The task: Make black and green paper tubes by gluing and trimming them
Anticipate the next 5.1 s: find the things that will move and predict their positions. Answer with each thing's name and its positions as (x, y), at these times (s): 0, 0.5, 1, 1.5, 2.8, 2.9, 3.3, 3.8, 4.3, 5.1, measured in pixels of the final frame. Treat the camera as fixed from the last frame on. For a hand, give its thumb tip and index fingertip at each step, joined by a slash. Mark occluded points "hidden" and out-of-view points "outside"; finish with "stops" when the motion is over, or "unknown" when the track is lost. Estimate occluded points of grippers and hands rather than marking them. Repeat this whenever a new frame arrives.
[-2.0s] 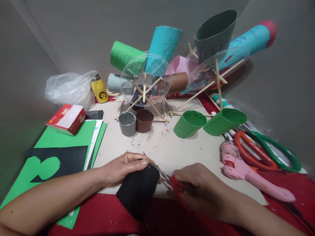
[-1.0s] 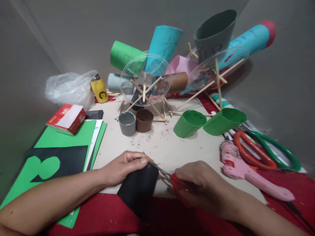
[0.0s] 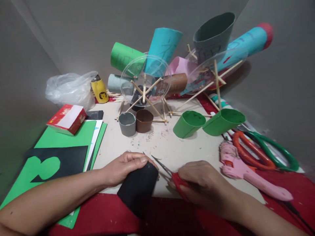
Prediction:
black paper tube: (138, 188) (145, 180) (132, 176) (127, 183) (130, 179) (129, 175) (127, 183) (127, 169) (132, 172) (135, 181)
small red-handled scissors: (174, 177) (173, 176) (184, 170) (177, 182) (177, 180) (178, 179) (175, 184) (183, 172) (173, 174) (168, 179)
left hand: (150, 159)/(159, 171) (145, 153)/(156, 157) (138, 146)/(155, 162) (135, 152)/(154, 173) (136, 149)/(149, 171) (134, 146)/(149, 168) (136, 151)/(156, 171) (131, 142)/(150, 155) (136, 143)/(152, 160) (140, 149)/(150, 161)
right hand: (176, 180)/(190, 192) (175, 184)/(188, 195) (188, 177)/(198, 197) (183, 182)/(191, 207) (183, 184)/(192, 211) (184, 184)/(194, 211) (180, 184)/(199, 210) (194, 173)/(198, 203) (166, 186)/(187, 187) (165, 192)/(180, 199)

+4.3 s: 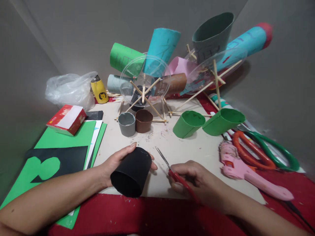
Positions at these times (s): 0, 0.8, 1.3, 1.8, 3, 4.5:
black paper tube: (131, 172) (135, 181) (134, 179) (134, 179) (137, 184) (137, 188)
small red-handled scissors: (172, 174) (168, 179) (169, 179) stops
left hand: (135, 143)/(151, 160) (140, 149)/(150, 161) (140, 149)/(149, 161) (141, 150)/(151, 164) (143, 149)/(156, 174) (147, 153)/(158, 176)
right hand: (165, 186)/(187, 188) (165, 192)/(180, 199) (167, 188)/(183, 196) (171, 188)/(183, 198) (173, 190)/(175, 196) (178, 190)/(184, 198)

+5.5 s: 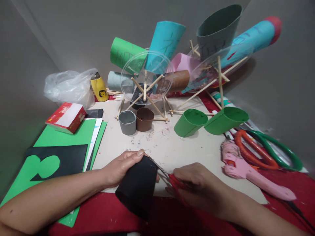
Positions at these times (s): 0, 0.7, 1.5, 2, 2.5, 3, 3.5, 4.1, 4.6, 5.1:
left hand: (146, 151)/(158, 178) (148, 153)/(160, 179) (148, 151)/(158, 172) (150, 152)/(159, 175) (147, 152)/(155, 171) (149, 152)/(154, 171) (148, 154)/(158, 173) (145, 152)/(155, 166) (146, 152)/(156, 170) (147, 153)/(157, 170)
right hand: (175, 186)/(183, 198) (176, 187)/(182, 198) (181, 192)/(183, 199) (177, 188)/(180, 198) (177, 187)/(182, 198) (177, 186)/(184, 197) (176, 184)/(182, 195) (174, 183)/(185, 195) (176, 184)/(182, 195) (178, 186)/(182, 197)

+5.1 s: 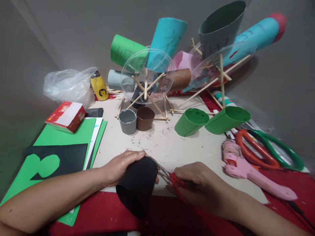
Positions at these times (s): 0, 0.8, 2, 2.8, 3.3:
black paper tube: (137, 186) (137, 190) (143, 171) (121, 182) (126, 228)
small red-handled scissors: (172, 177) (171, 178) (172, 170) (171, 165) (172, 165)
left hand: (147, 153)/(157, 169) (148, 155)/(154, 172) (139, 144)/(152, 156) (128, 131)/(141, 147) (127, 156)/(134, 161)
right hand: (179, 186)/(182, 196) (179, 188)/(184, 199) (170, 176)/(186, 184) (169, 168)/(183, 174) (169, 170)/(182, 174)

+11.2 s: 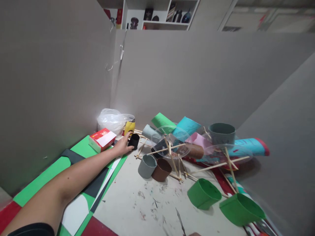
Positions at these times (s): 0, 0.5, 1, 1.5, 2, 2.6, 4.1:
black paper tube: (133, 141) (133, 141) (130, 138) (173, 212) (173, 222) (175, 222) (134, 149)
small red-handled scissors: hidden hidden (196, 235) (219, 226) (225, 226) outside outside
left hand: (133, 147)/(133, 132) (135, 144)/(135, 139) (131, 134)/(130, 132) (179, 216)/(166, 209) outside/(178, 205) outside/(175, 232) (132, 146)/(129, 150)

